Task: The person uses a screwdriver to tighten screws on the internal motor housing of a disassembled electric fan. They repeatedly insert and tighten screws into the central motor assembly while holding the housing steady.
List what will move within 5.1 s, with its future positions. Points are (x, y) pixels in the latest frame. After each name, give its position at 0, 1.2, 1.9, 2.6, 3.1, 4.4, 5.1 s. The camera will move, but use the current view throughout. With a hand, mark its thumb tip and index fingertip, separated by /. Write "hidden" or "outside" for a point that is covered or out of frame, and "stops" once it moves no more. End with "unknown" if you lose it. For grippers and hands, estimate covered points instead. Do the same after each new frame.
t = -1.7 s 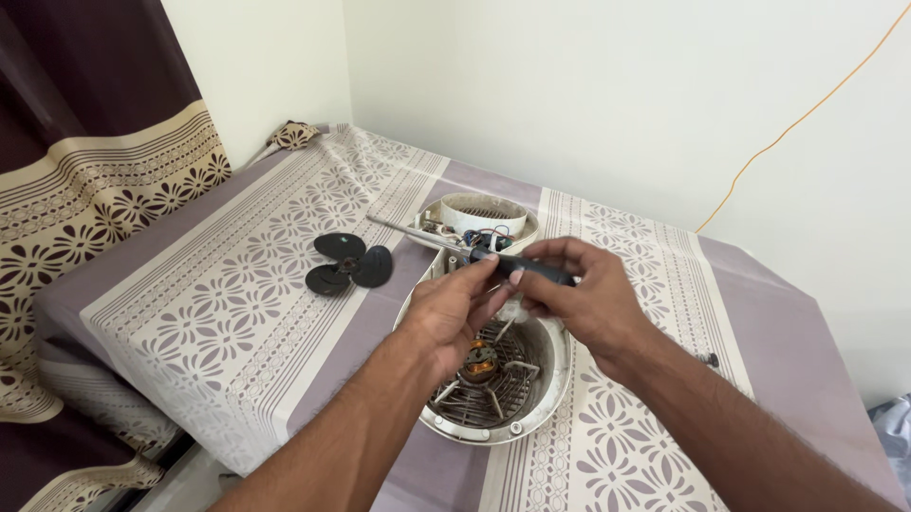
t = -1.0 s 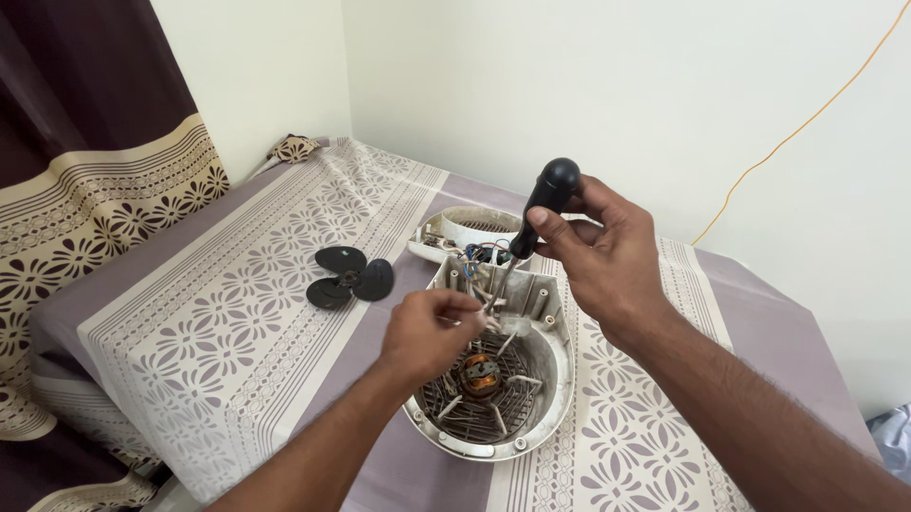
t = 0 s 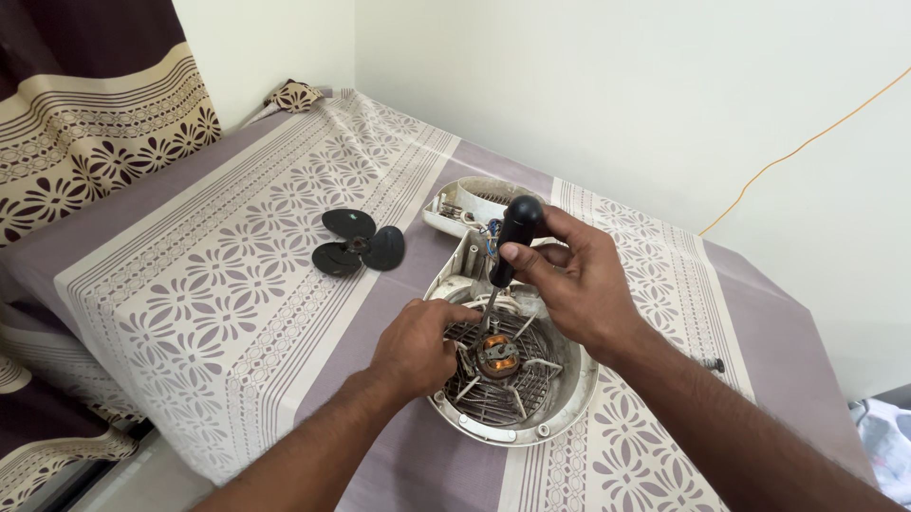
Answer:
left hand: (448, 347)/(473, 319) (449, 351)/(470, 323) (457, 346)/(472, 322) (491, 314)/(481, 305) (488, 318)/(479, 310) stops
right hand: (508, 251)/(505, 215) (500, 265)/(492, 223) (489, 276)/(504, 240) (483, 262)/(504, 211) (493, 254)/(498, 215) (498, 261)/(495, 217) (469, 233)/(531, 258)

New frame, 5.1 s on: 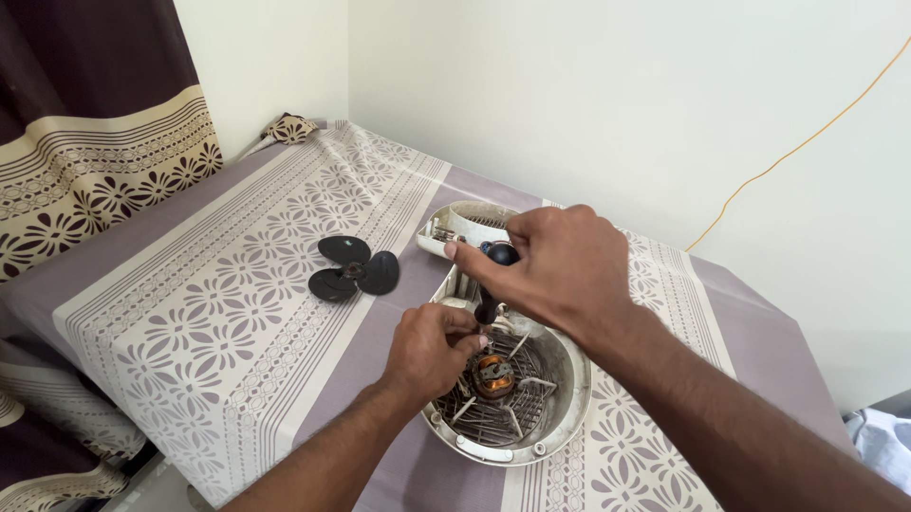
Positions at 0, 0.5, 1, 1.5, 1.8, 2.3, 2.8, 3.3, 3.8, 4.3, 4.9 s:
right hand: (462, 256)/(523, 279) (484, 272)/(454, 245) (452, 265)/(522, 271) (498, 226)/(536, 269) (500, 273)/(473, 228) (463, 257)/(528, 281) (477, 243)/(538, 279) (495, 269)/(462, 245) (465, 253)/(525, 278) (491, 265)/(536, 289) (504, 293)/(476, 255)

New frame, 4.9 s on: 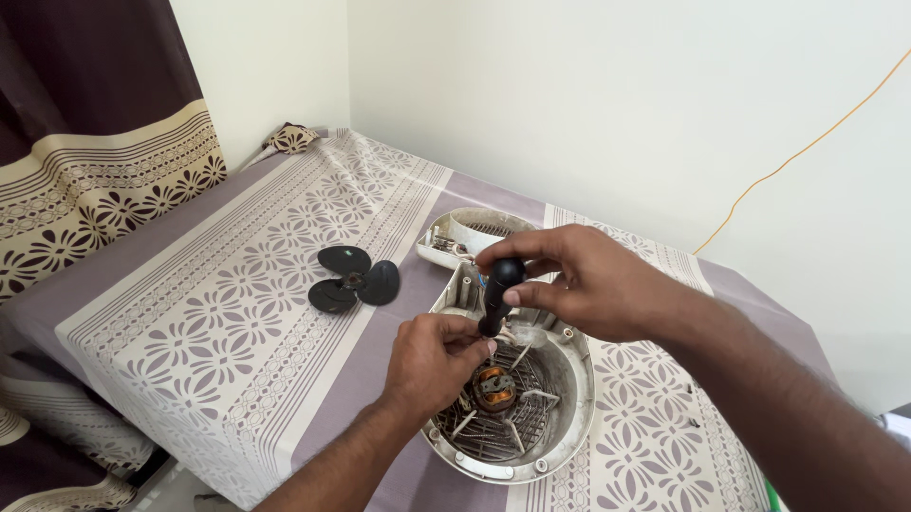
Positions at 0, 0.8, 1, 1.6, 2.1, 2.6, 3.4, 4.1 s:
left hand: (489, 347)/(483, 336) (491, 346)/(484, 334) (488, 345)/(481, 332) (490, 345)/(483, 331) (491, 344)/(483, 329) (483, 345)/(476, 334) (488, 338)/(479, 311) (503, 326)/(494, 304)
right hand: (505, 303)/(476, 264) (470, 272)/(524, 287) (485, 306)/(519, 282) (495, 297)/(494, 256) (470, 258)/(531, 295) (508, 276)/(499, 240) (488, 265)/(540, 278) (520, 249)/(523, 228)

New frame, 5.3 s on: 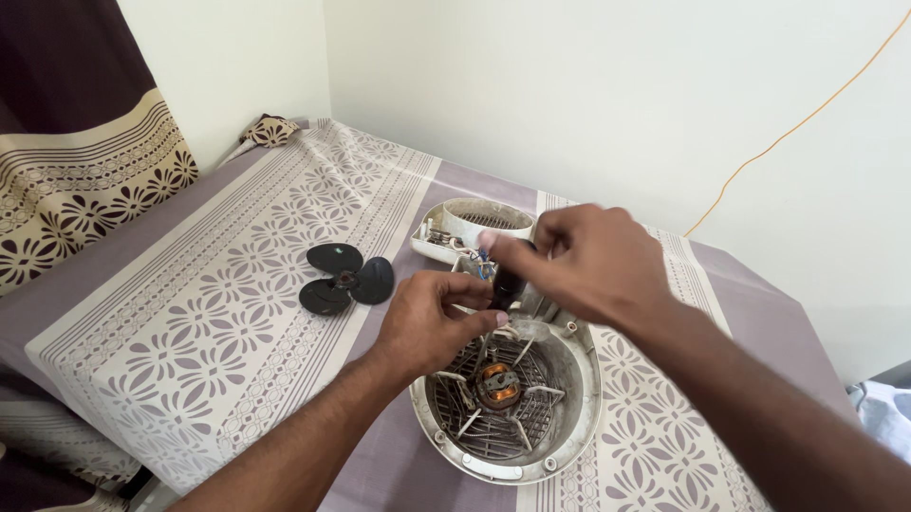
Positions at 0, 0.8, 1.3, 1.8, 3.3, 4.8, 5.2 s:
left hand: (503, 323)/(489, 297) (498, 332)/(482, 291) (497, 324)/(483, 299) (497, 328)/(483, 300) (502, 339)/(485, 296) (410, 291)/(422, 310) (423, 312)/(429, 323)
right hand: (499, 250)/(554, 280) (490, 278)/(542, 265) (478, 257)/(506, 229) (504, 278)/(484, 250) (499, 282)/(523, 264) (495, 281)/(502, 250) (498, 263)/(539, 273)

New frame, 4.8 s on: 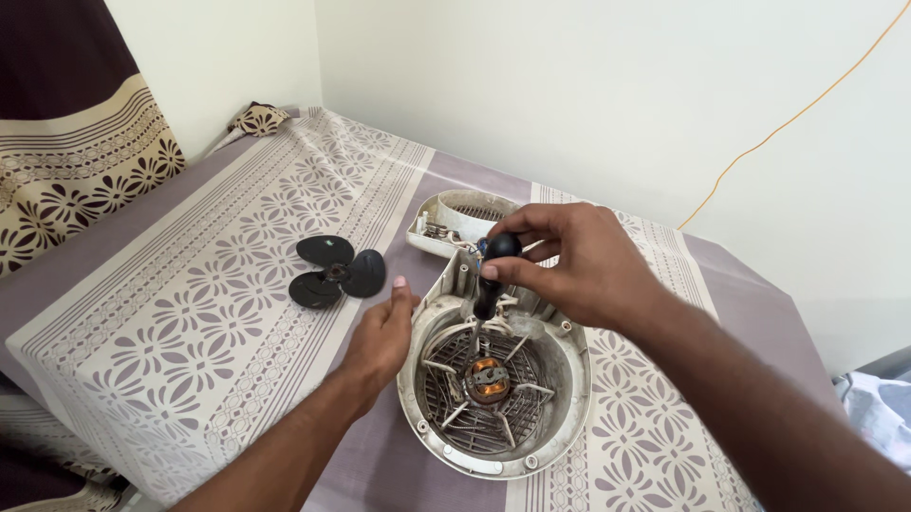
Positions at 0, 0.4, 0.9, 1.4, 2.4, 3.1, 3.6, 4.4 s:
black-handled screwdriver: (487, 299) (497, 303) (500, 293) (497, 292) (496, 293) (500, 304) (504, 308) (496, 308)
left hand: (402, 283)/(414, 302) (415, 304)/(421, 316) (499, 320)/(487, 291) (499, 320)/(486, 294) (493, 316)/(484, 290) (424, 354)/(418, 338) (428, 361)/(417, 347) (427, 361)/(415, 346)
right hand: (488, 274)/(495, 243) (490, 256)/(532, 266) (484, 271)/(531, 267) (512, 264)/(486, 221) (484, 278)/(510, 246) (509, 286)/(495, 252) (498, 283)/(532, 263) (496, 302)/(498, 272)

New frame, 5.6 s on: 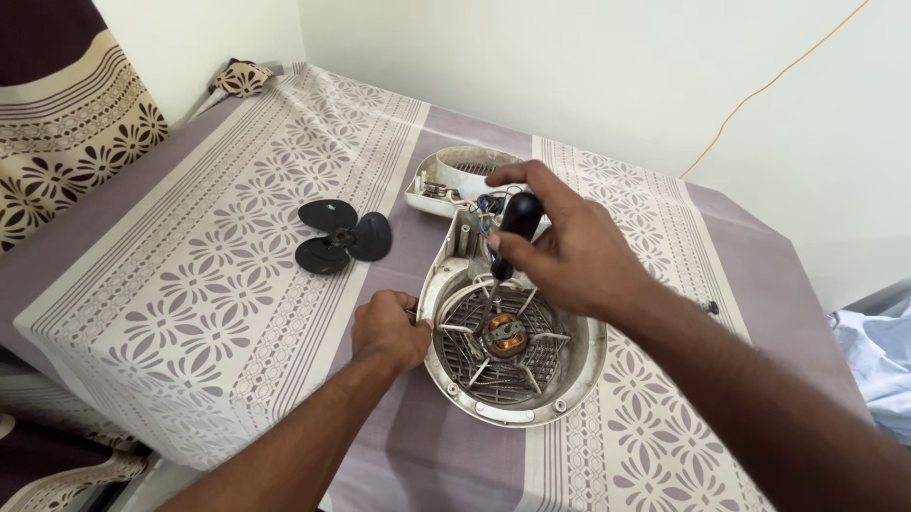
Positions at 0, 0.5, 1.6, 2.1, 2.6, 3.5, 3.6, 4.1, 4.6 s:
black-handled screwdriver: (504, 262) (501, 257) (500, 260) (493, 260) (497, 260) (519, 230) (526, 227) (559, 211) (602, 205)
left hand: (430, 326)/(420, 314) (428, 325)/(414, 311) (432, 319)/(414, 302) (432, 327)/(415, 313) (435, 322)/(418, 309) (436, 316)/(416, 293) (436, 306)/(407, 279) (508, 233)/(512, 266) (575, 203)/(589, 239)
right hand: (494, 241)/(501, 194) (510, 241)/(494, 213) (499, 243)/(481, 199) (481, 247)/(480, 207) (483, 244)/(495, 205) (522, 198)/(531, 175) (531, 189)/(540, 172) (582, 182)/(594, 155) (634, 196)/(641, 170)

